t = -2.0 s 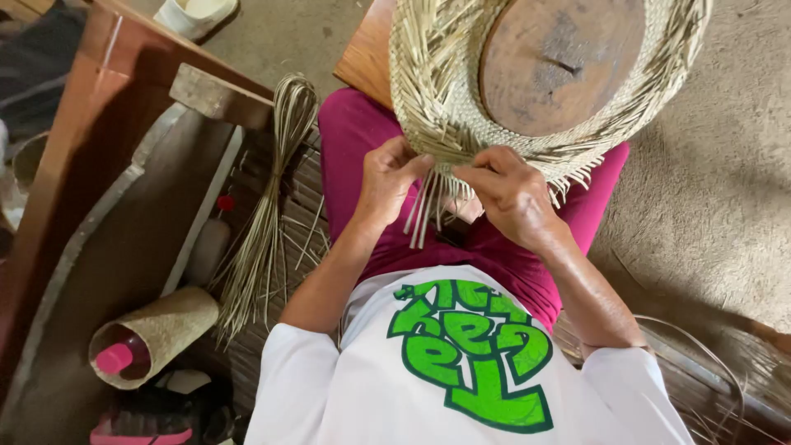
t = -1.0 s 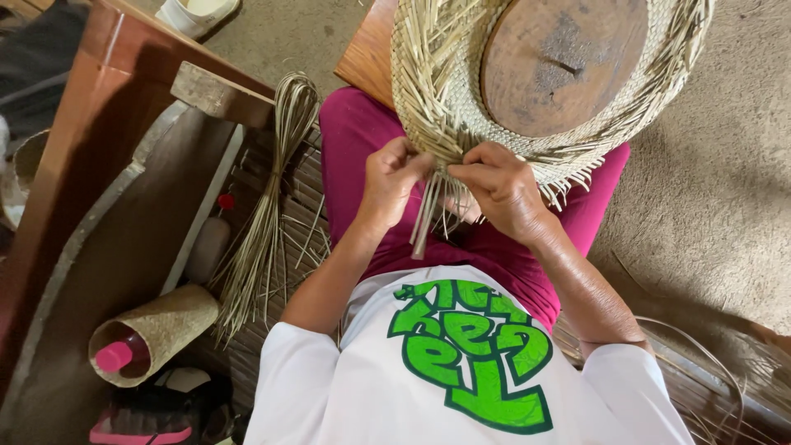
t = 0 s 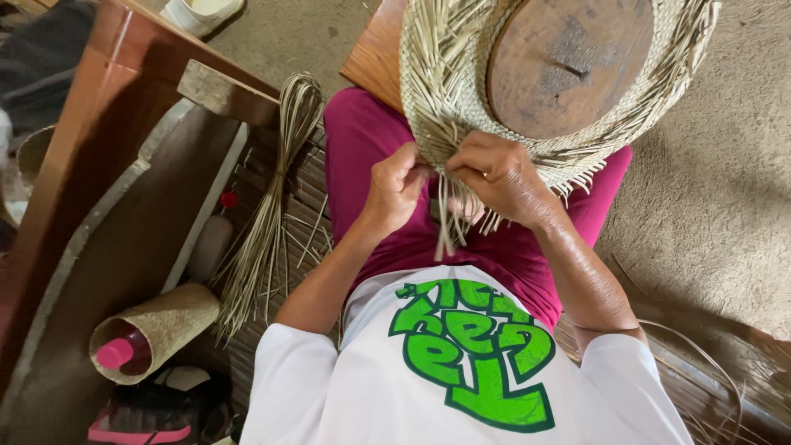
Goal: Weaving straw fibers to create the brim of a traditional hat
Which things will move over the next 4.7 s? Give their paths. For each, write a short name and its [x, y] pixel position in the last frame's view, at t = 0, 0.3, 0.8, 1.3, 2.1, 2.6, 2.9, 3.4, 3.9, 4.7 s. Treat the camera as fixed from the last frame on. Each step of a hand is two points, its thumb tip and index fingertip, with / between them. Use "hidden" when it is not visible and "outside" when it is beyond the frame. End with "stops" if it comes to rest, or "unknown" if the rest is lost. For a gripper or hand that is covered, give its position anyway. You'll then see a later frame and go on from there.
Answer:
left hand: [433, 169]/[438, 161] [416, 162]/[411, 147] [438, 191]/[435, 186] [436, 180]/[428, 174] [436, 176]/[430, 168] [437, 162]/[431, 170] [443, 161]/[435, 169] [438, 163]/[427, 154] [439, 164]/[428, 154] [445, 163]/[436, 150]
right hand: [453, 173]/[449, 173] [451, 174]/[452, 173] [452, 175]/[450, 170] [453, 174]/[452, 169] [462, 170]/[451, 170] [506, 161]/[467, 159] [516, 167]/[502, 160] [481, 168]/[462, 174] [481, 173]/[462, 176] [470, 172]/[458, 173]

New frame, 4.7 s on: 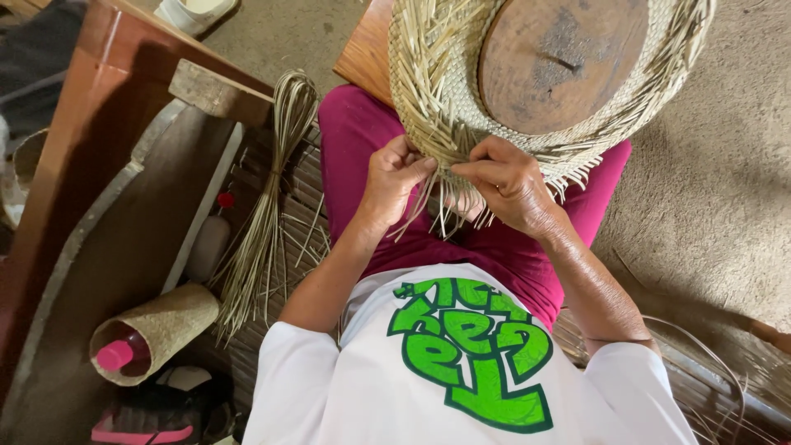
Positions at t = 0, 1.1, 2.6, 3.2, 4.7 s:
left hand: [440, 162]/[431, 149] [434, 175]/[435, 157] [433, 174]/[424, 164] [434, 178]/[426, 172] [440, 165]/[434, 168]
right hand: [466, 170]/[453, 172] [453, 173]/[449, 173] [451, 177]/[452, 173] [451, 178]/[453, 172] [507, 156]/[474, 158]

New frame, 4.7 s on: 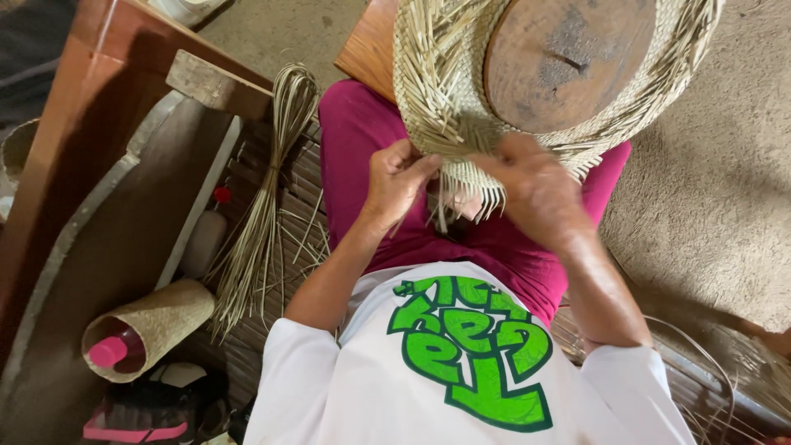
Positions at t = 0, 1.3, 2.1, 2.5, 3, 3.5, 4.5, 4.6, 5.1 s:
left hand: [442, 161]/[436, 164] [436, 164]/[428, 152] [422, 163]/[423, 151] [443, 200]/[447, 197] [436, 177]/[431, 174] [446, 169]/[435, 148] [450, 164]/[443, 169] [440, 165]/[434, 165] [434, 158]/[427, 152]
right hand: [510, 153]/[476, 154] [465, 173]/[452, 173] [454, 175]/[455, 172] [451, 172]/[452, 169] [455, 176]/[455, 171] [457, 178]/[458, 174] [494, 159]/[463, 158] [531, 162]/[501, 162] [480, 168]/[464, 170]

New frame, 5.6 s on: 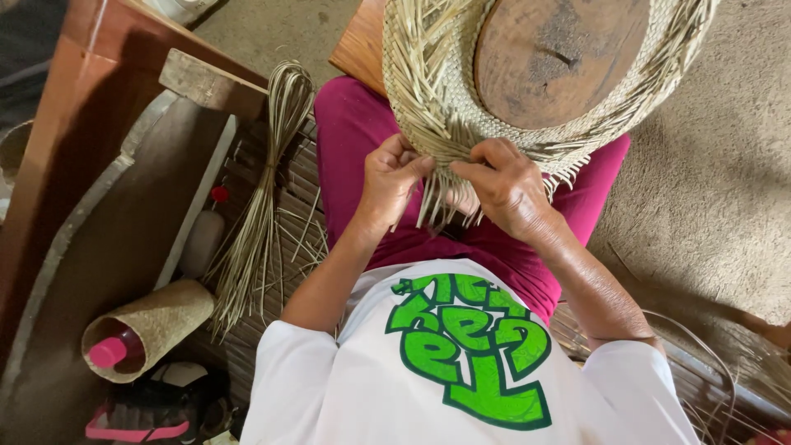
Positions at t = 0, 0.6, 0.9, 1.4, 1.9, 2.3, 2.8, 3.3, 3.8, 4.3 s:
left hand: [437, 157]/[426, 144] [435, 163]/[426, 151] [440, 161]/[429, 149] [437, 176]/[431, 163] [428, 170]/[419, 153] [443, 196]/[440, 198] [437, 178]/[426, 170] [443, 180]/[433, 172] [441, 166]/[431, 172] [433, 166]/[417, 178]
right hand: [473, 165]/[455, 170] [472, 166]/[454, 168] [461, 170]/[449, 172] [464, 164]/[456, 174] [454, 174]/[453, 171] [452, 172]/[454, 169] [451, 179]/[455, 172] [459, 175]/[456, 175] [468, 166]/[448, 170] [620, 115]/[618, 97]

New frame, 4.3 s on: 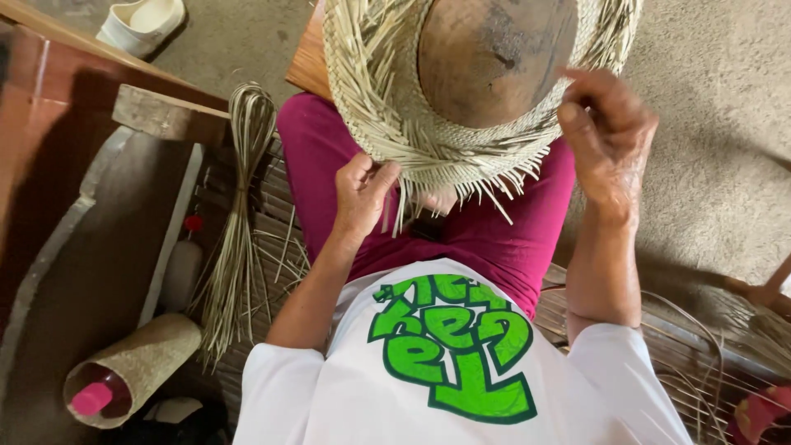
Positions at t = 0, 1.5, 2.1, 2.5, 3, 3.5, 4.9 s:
left hand: [396, 169]/[382, 183] [356, 155]/[355, 153] [313, 194]/[315, 195] [385, 180]/[384, 184] [311, 201]/[312, 217] [392, 206]/[391, 185] [382, 174]/[387, 176]
right hand: [560, 99]/[555, 82] [516, 38]/[504, 14] [517, 30]/[503, 10] [516, 31]/[503, 10] [520, 27]/[508, 12] stops

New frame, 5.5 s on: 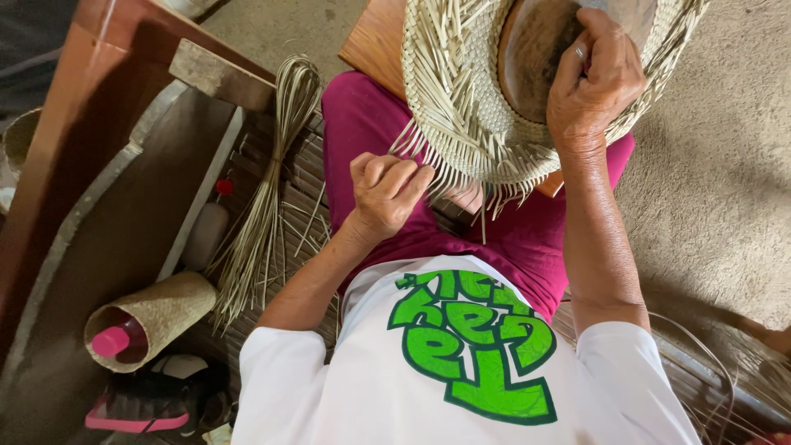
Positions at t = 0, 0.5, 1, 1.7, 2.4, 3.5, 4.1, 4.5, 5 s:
left hand: [427, 170]/[432, 168] [370, 185]/[368, 201] [406, 200]/[404, 176] [313, 189]/[297, 164] [375, 204]/[376, 207] [409, 146]/[407, 150] [345, 190]/[347, 191] [410, 146]/[409, 153] [409, 162]/[410, 160]

